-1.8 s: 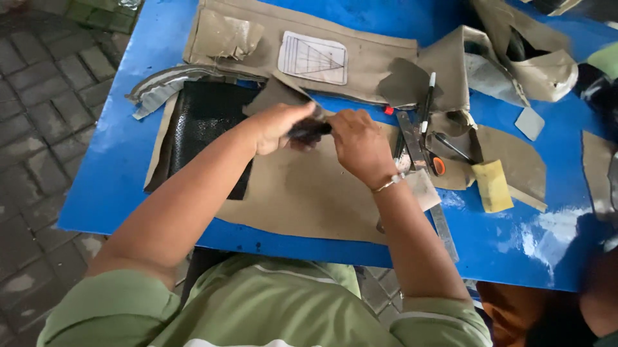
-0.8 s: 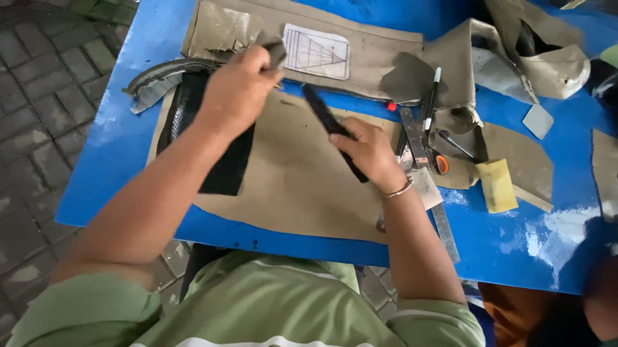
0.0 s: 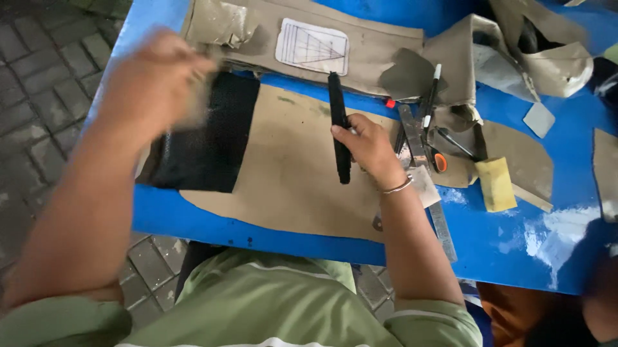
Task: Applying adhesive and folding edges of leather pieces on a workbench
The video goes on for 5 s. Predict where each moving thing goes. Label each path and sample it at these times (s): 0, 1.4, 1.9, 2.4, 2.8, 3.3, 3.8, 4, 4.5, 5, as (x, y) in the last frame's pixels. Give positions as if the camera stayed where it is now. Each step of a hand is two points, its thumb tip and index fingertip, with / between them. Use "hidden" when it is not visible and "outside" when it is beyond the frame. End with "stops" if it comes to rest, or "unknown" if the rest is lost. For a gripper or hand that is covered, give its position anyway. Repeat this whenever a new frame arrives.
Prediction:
black leather strip with grey backing: (339, 125) (329, 75) (325, 93) (327, 25) (317, 77) (318, 99) stops
brown leather rectangle with folded edges: (198, 92) (188, 131) stops
small white and red glue tube: hidden (359, 85) hidden hidden hidden hidden hidden hidden (289, 132) (289, 143)
left hand: (186, 80)/(203, 70) (326, 53)/(350, 37) (304, 86)/(310, 75) (312, 3)/outside (277, 126)/(290, 119) (284, 156)/(287, 148) (292, 175)/(285, 166) (302, 181)/(294, 156) (301, 190)/(296, 158) (302, 191)/(293, 177)
right hand: (335, 130)/(341, 132) (363, 55)/(365, 64) (330, 123)/(353, 86) (389, 9)/(390, 5) (345, 128)/(343, 120) (343, 155)/(350, 153) (344, 160)/(336, 155) (344, 132)/(336, 109) (290, 126)/(286, 115) (290, 135)/(289, 127)

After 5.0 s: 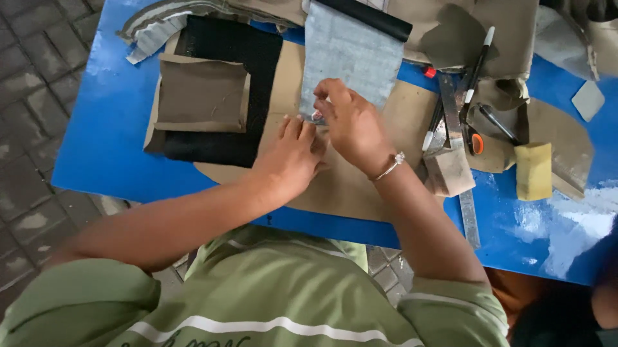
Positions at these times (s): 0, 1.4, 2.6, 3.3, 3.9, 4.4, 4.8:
left hand: (327, 168)/(316, 151) (324, 111)/(312, 116) (321, 115)/(318, 126) (315, 112)/(319, 118) (319, 117)/(320, 121) (322, 108)/(318, 115) (321, 108)/(312, 118)
right hand: (319, 104)/(319, 94) (356, 122)/(352, 120) (352, 130)/(360, 128) (353, 128)/(359, 124) (361, 124)/(362, 125) stops

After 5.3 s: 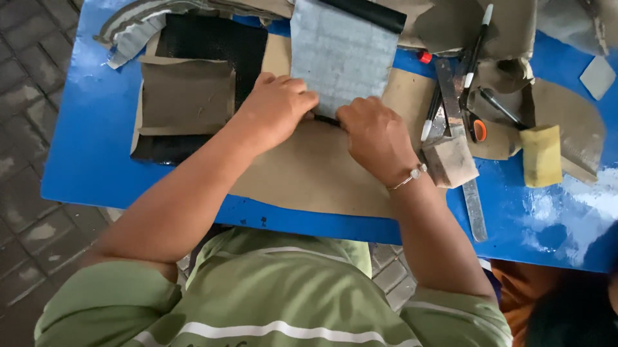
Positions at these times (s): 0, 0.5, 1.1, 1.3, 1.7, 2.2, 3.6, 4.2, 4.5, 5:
small white and red glue tube: hidden hidden hidden hidden hidden hidden (296, 90) (328, 105) (328, 103) (360, 106)
left hand: (305, 105)/(296, 116) (300, 106)/(291, 121) (317, 122)/(324, 117) (320, 131)/(323, 124) (300, 113)/(301, 119) (312, 115)/(310, 119) (332, 161)/(323, 131) (340, 165)/(342, 132) stops
right hand: (351, 124)/(351, 126) (351, 123)/(353, 125) (350, 127)/(350, 125) (348, 131)/(351, 125) (348, 135)/(356, 128) (350, 129)/(351, 123) (296, 82)/(290, 62) (324, 97)/(317, 69) (326, 110)/(326, 45) (348, 106)/(352, 100)

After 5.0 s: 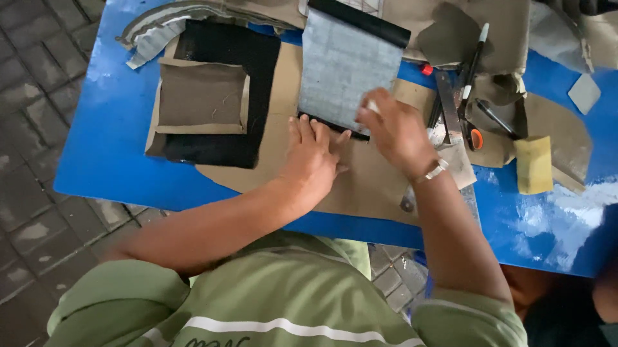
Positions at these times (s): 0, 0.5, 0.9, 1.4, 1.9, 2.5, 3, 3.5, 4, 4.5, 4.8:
black leather strip with grey backing: (351, 67) (355, 60) (351, 65) (355, 65) (354, 68) (355, 67) (355, 64) (356, 60) (355, 60) (354, 60) (357, 56)
small white and red glue tube: (369, 112) (327, 96) (353, 104) hidden hidden hidden hidden hidden hidden (359, 93) (310, 92)
left hand: (347, 169)/(351, 133) (341, 165)/(332, 138) (345, 170)/(340, 137) (327, 137)/(333, 135) (324, 125)/(315, 123) (328, 117)/(315, 123) (316, 118)/(309, 126) (318, 110)/(323, 113) (343, 156)/(353, 116) (349, 163)/(349, 122) (341, 170)/(331, 130)
right hand: (358, 112)/(361, 107) (320, 97)/(322, 94) (346, 104)/(349, 103) (364, 136)/(368, 132) (358, 138)/(368, 135) (360, 134)/(362, 132) (359, 134)/(362, 129) (366, 125)/(368, 130) (369, 129)/(361, 125) (347, 91)/(344, 71) (305, 83)/(303, 71)

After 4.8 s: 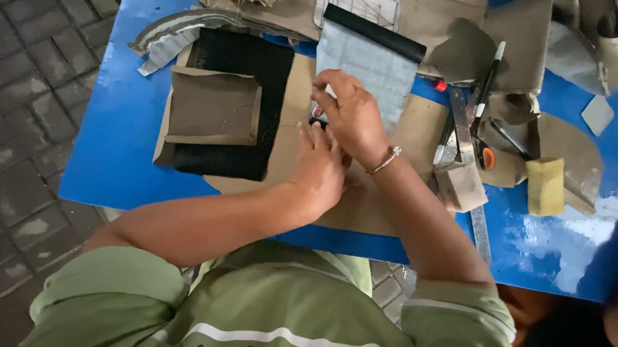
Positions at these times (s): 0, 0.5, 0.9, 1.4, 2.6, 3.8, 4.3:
small white and red glue tube: (321, 106) (324, 109) (339, 125) (361, 126) hidden hidden hidden
left hand: (348, 184)/(339, 143) (347, 184)/(336, 147) (349, 183)/(341, 144) (354, 181)/(357, 138) (353, 174)/(355, 137) (347, 153)/(355, 123) (354, 172)/(352, 126)
right hand: (316, 96)/(315, 84) (319, 104)/(322, 90) (333, 103)/(335, 94) (356, 117)/(358, 107) (373, 144)/(379, 136) (374, 131)/(381, 129) (384, 97)/(378, 74)

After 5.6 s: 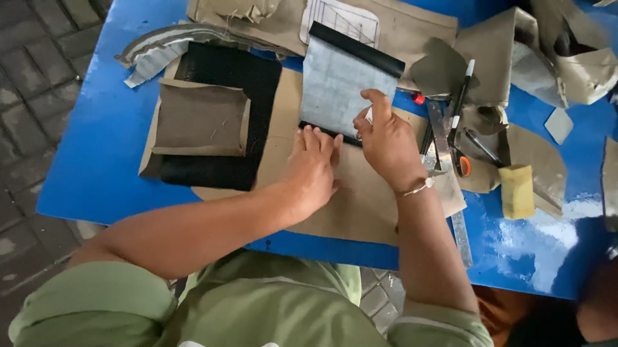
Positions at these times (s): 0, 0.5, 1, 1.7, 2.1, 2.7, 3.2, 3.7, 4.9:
black leather strip with grey backing: (349, 84) (350, 82) (353, 83) (352, 84) (347, 100) stops
small white and red glue tube: (367, 120) (364, 118) hidden hidden hidden hidden (368, 119) (311, 113) (371, 133)
left hand: (341, 187)/(339, 137) (339, 185)/(341, 136) (338, 159)/(336, 140) (320, 124)/(314, 128) (318, 136)/(308, 141) (342, 187)/(341, 153) (349, 190)/(343, 145) (345, 192)/(336, 163) (346, 190)/(342, 149)
right hand: (356, 120)/(362, 96) (358, 121)/(362, 97) (358, 145)/(362, 136) (357, 136)/(363, 136) (361, 147)/(363, 152) (358, 146)/(361, 145) (358, 119)/(360, 76) (303, 113)/(297, 81) (362, 133)/(357, 115)

